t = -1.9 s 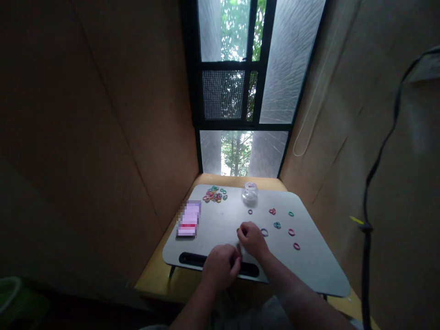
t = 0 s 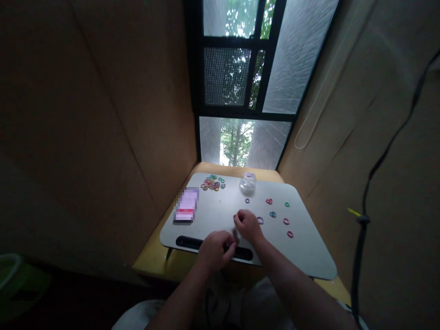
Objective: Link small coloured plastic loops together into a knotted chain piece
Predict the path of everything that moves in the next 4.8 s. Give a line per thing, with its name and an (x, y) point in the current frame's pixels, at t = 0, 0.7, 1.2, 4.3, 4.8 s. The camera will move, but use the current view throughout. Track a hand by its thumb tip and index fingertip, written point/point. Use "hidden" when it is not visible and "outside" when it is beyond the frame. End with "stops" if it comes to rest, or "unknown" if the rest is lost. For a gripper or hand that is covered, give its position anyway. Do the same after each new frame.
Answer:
left hand: (232, 245)/(231, 247) (230, 234)/(229, 237) (230, 220)/(233, 217) unknown

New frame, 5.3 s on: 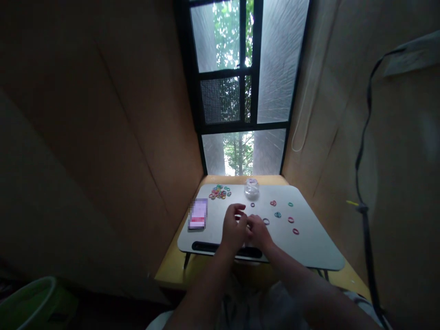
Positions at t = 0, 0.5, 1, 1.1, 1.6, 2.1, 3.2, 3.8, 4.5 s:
left hand: (244, 215)/(245, 209) (240, 230)/(242, 227) (240, 231)/(243, 231) (240, 231)/(241, 234) (240, 232)/(242, 234) (239, 233)/(241, 235) (245, 237)/(244, 238) (244, 237)/(244, 238) (239, 231)/(240, 233)

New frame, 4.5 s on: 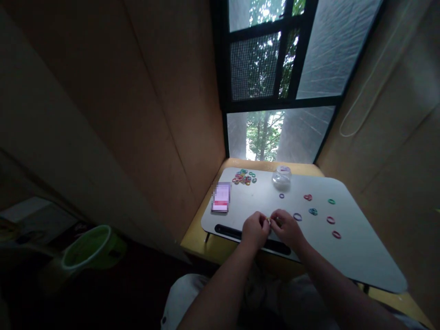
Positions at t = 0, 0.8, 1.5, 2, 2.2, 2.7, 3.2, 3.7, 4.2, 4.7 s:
left hand: (266, 221)/(267, 222) (267, 218)/(266, 221) (267, 219)/(267, 220) (266, 218)/(271, 215) (265, 217)/(271, 213) (266, 217)/(272, 214) (268, 217)/(272, 215) (267, 217)/(270, 218) stops

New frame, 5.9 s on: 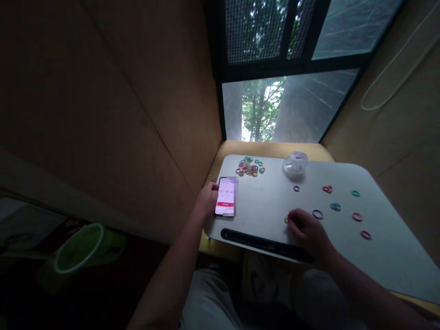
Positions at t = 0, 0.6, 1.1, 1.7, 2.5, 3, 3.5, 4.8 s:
left hand: (216, 192)/(221, 188) (216, 198)/(220, 187) (215, 199)/(220, 188) (216, 205)/(218, 190) (220, 214)/(219, 188) stops

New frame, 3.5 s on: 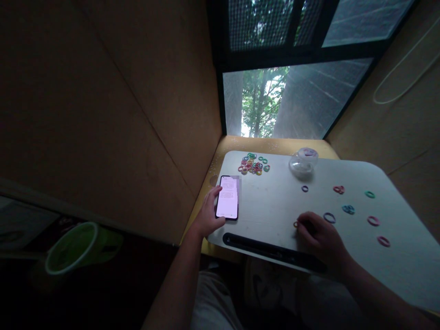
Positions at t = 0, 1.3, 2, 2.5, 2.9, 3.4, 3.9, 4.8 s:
left hand: (222, 218)/(221, 189) (224, 218)/(221, 189) (223, 212)/(221, 188) (224, 211)/(221, 188) stops

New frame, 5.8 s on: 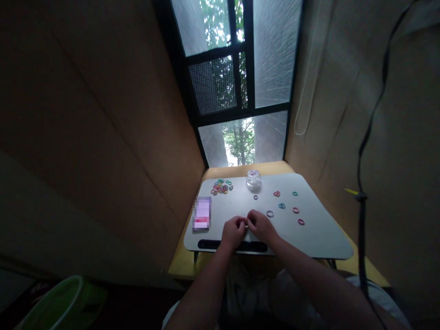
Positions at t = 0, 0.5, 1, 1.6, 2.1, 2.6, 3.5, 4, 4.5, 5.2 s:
small yellow-orange plastic loop: (247, 220) (246, 220) (245, 221) (244, 222) (245, 223) (246, 223) (256, 218) stops
left hand: (244, 222)/(248, 222) (245, 222)/(250, 219) (242, 221)/(245, 222) (242, 220)/(244, 221) (243, 221)/(244, 222) (245, 222)/(244, 223) (253, 216)/(252, 217) (254, 213)/(253, 213) (252, 218)/(250, 208) (256, 218)/(258, 212)
right hand: (249, 220)/(249, 221) (249, 221)/(250, 223) (248, 222)/(248, 224) (253, 214)/(250, 215) (255, 215)/(251, 214) (255, 216)/(253, 216) (259, 220)/(258, 219) (266, 219)/(263, 218) (286, 215)/(280, 212) (301, 209)/(302, 211)

